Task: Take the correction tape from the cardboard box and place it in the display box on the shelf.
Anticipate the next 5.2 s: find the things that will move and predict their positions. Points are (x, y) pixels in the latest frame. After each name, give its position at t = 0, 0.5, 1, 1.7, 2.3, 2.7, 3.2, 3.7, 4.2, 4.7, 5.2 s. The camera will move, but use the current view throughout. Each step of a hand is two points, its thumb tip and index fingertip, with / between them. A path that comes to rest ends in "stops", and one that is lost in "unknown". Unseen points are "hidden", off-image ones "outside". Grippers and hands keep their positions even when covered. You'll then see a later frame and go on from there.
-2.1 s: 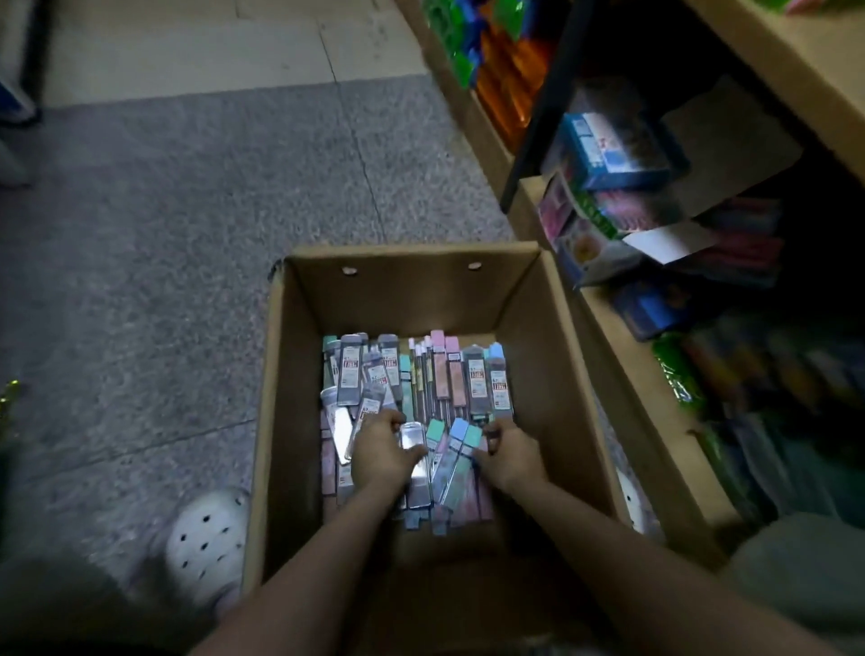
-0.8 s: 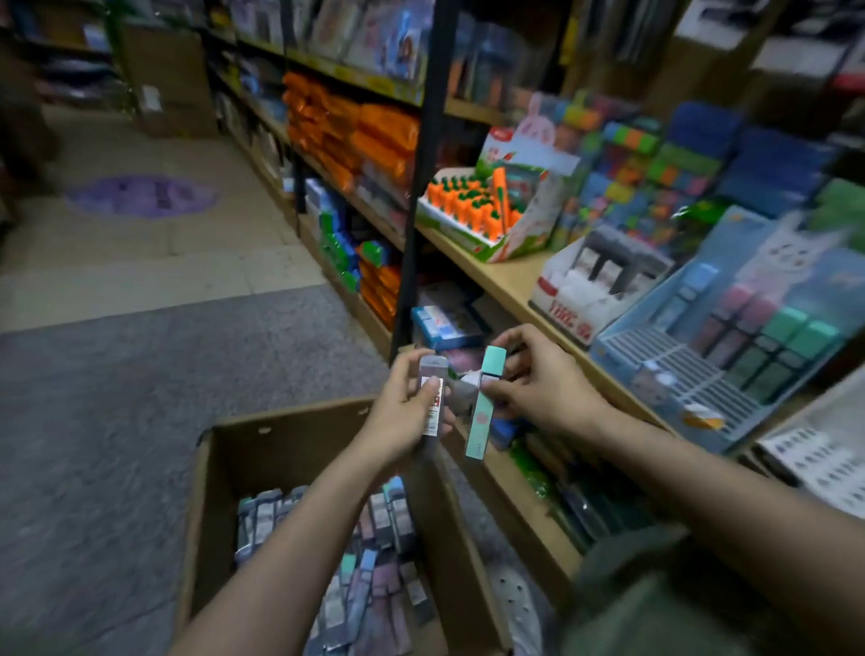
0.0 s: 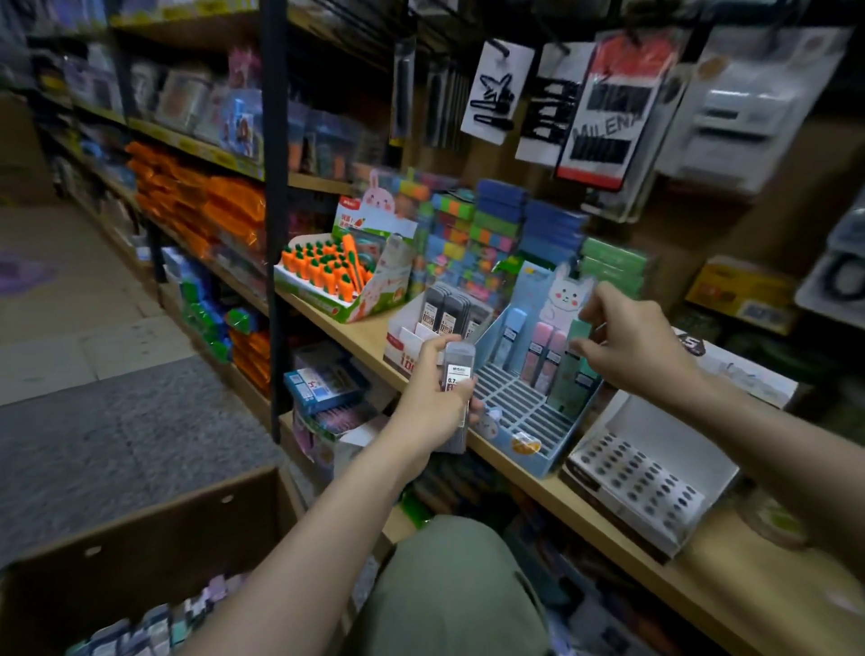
mint green slim case: (569, 363) (560, 378) (559, 377) (559, 377) hidden hidden hidden hidden hidden hidden hidden
grey labelled case: (456, 390) (429, 412) (445, 400) (485, 291) (470, 329) stops
left hand: (470, 376)/(469, 338) (439, 405)/(433, 361) (450, 388)/(452, 365) (435, 351)/(385, 316) (455, 370)/(393, 313) (434, 372)/(397, 322) (190, 646)/(202, 636) outside outside outside/(193, 655) outside
right hand: (572, 341)/(585, 320) (563, 360)/(575, 346) (525, 351)/(530, 328) (493, 262)/(496, 251) (472, 303)/(475, 298) (480, 301)/(478, 287) (260, 598)/(251, 603) outside outside outside/(269, 631) outside/(264, 642)

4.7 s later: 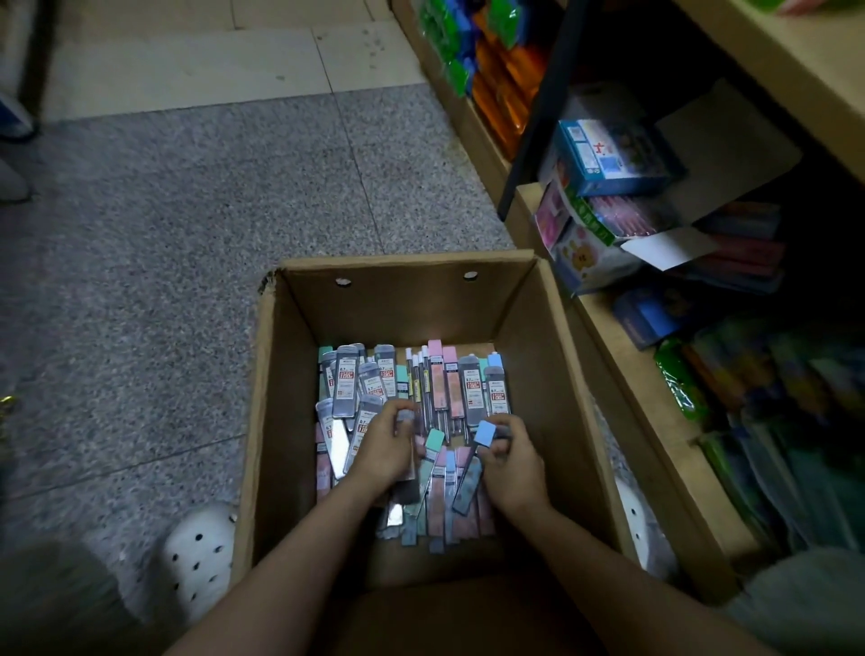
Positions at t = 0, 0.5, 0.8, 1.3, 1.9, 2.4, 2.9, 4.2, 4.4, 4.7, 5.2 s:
light blue slim case: (473, 468) (463, 469) (463, 466) (568, 366) hidden hidden outside outside outside stops
mint green slim case: (426, 467) (429, 469) (423, 464) (527, 360) hidden outside outside hidden hidden hidden outside
grey labelled case: (406, 454) (418, 449) (416, 438) (483, 321) outside outside outside outside outside outside outside
left hand: (409, 417)/(417, 410) (445, 454)/(427, 419) (436, 423)/(418, 417) (531, 304)/(517, 305) unknown
right hand: (484, 451)/(486, 423) (474, 449)/(476, 427) (476, 445)/(476, 421) (584, 330)/(597, 291) unknown

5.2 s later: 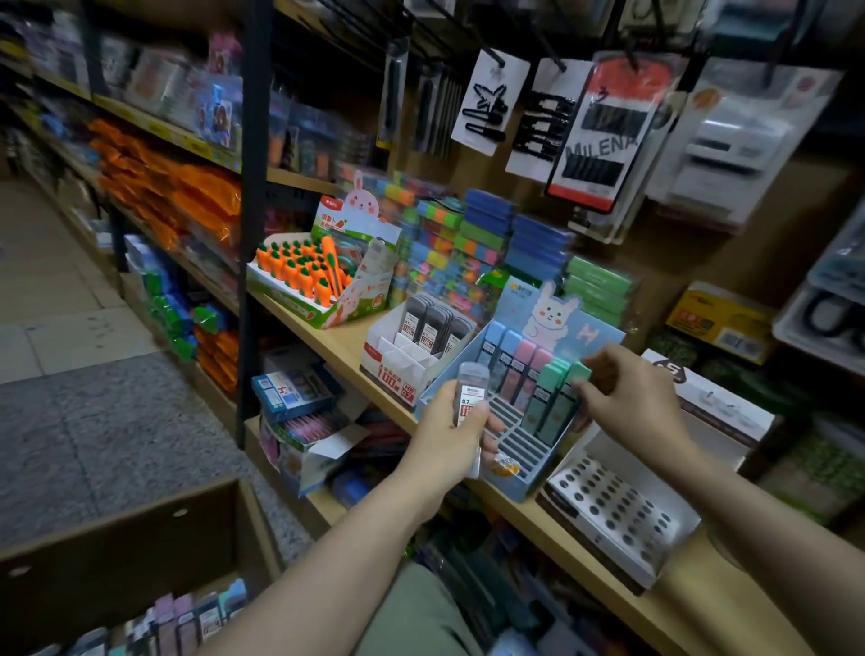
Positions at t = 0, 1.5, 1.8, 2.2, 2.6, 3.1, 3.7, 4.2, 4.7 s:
grey labelled case: (469, 417) (455, 318) (450, 337) stops
grey labelled case: hidden hidden hidden hidden hidden (221, 631) (221, 631) (221, 631) (202, 644)
left hand: (484, 396)/(492, 395) (441, 385)/(377, 317) (435, 386)/(370, 321) (433, 385)/(369, 320) (308, 477)/(312, 462) outside outside outside outside/(86, 650)
right hand: (570, 380)/(581, 365) (458, 289)/(467, 281) (448, 320)/(455, 312) (451, 322)/(454, 314) (340, 440)/(343, 440) outside outside (196, 643)/(224, 599) (182, 649)/(194, 604)

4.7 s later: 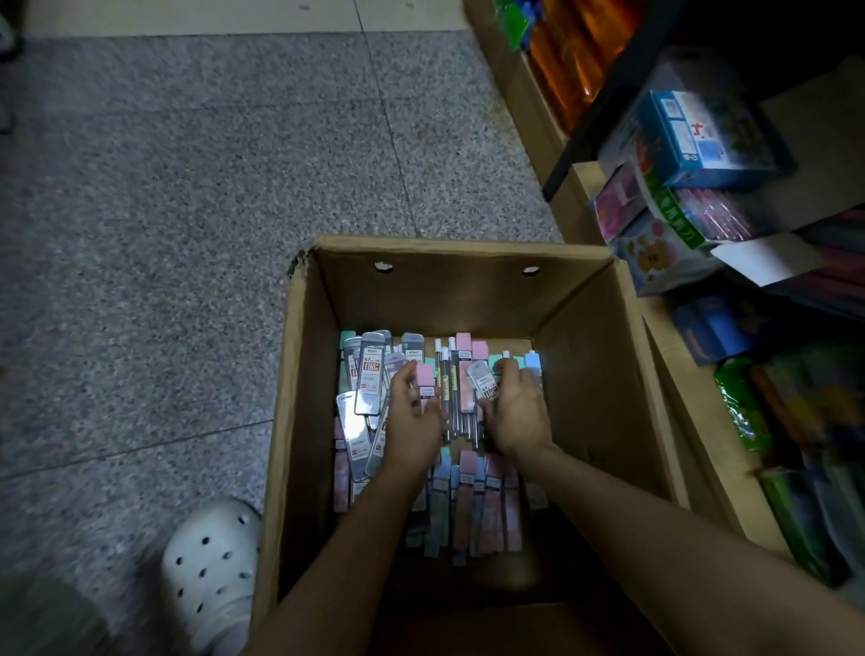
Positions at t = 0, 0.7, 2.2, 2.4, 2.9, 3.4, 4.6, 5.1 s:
pink slim case: (427, 402) (593, 319) outside outside outside hidden hidden hidden
grey labelled case: (488, 391) (657, 344) hidden outside outside stops
left hand: (432, 397)/(415, 358) (611, 318)/(634, 255) outside outside outside unknown
right hand: (484, 397)/(498, 362) (690, 340)/(754, 275) unknown

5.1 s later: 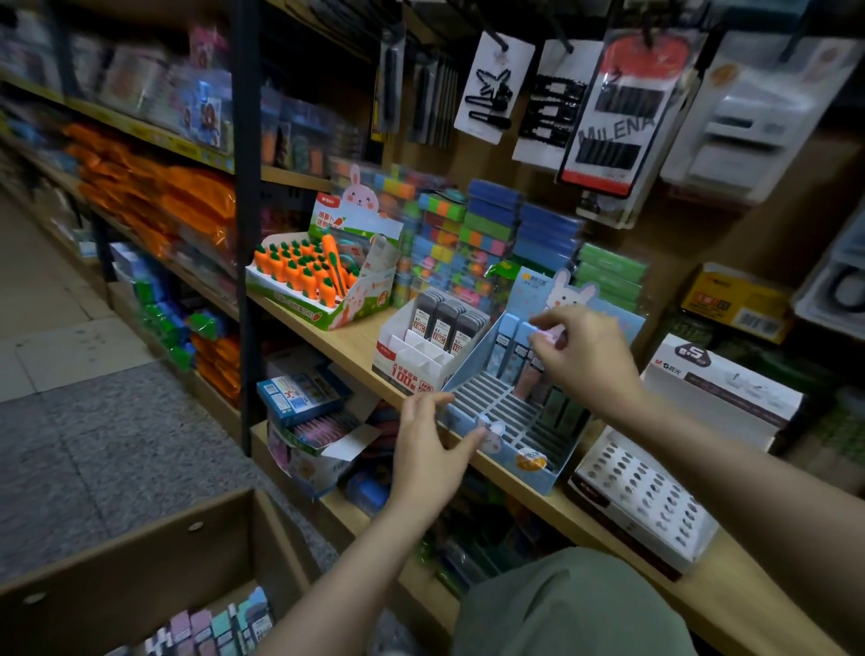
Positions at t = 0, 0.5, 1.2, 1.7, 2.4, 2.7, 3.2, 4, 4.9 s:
pink slim case: hidden outside outside outside (299, 533) (400, 450) (546, 344) (539, 366) (550, 369)
grey labelled case: hidden hidden outside outside (263, 511) (351, 459) (385, 440) (407, 425) (480, 399)
left hand: (485, 424)/(461, 397) outside outside outside (275, 502)/(285, 457) (361, 444)/(363, 395) (399, 429)/(400, 383) (419, 416)/(424, 370) (490, 389)/(487, 349)
right hand: (532, 332)/(530, 318) (254, 618)/(248, 624) outside outside (301, 510)/(318, 474) (409, 418)/(425, 390) (553, 326)/(574, 303) (541, 346)/(557, 329) (556, 341)/(563, 334)

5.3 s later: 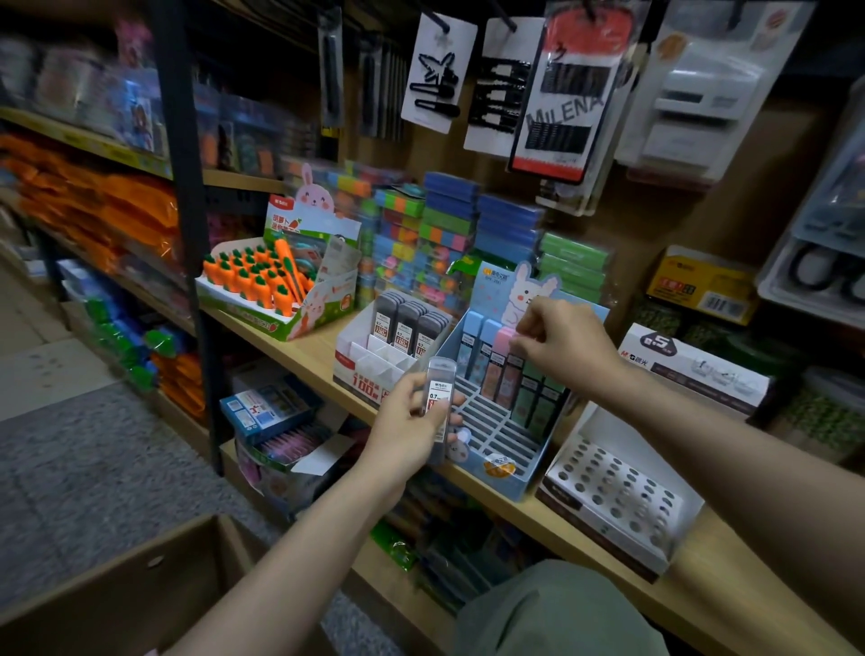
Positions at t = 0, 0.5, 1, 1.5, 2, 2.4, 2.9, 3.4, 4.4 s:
grey labelled case: (438, 407) (437, 401) (393, 355) (375, 317) (377, 327) (362, 332) hidden hidden hidden
left hand: (445, 398)/(450, 380) (443, 393)/(444, 376) (383, 360)/(384, 347) (409, 393)/(339, 331) (411, 394)/(341, 331) (244, 516)/(237, 487) outside outside outside
right hand: (508, 336)/(517, 333) (513, 343)/(519, 320) (400, 315)/(405, 313) (385, 281)/(391, 280) (381, 296)/(391, 293) (276, 446)/(270, 433) outside outside outside

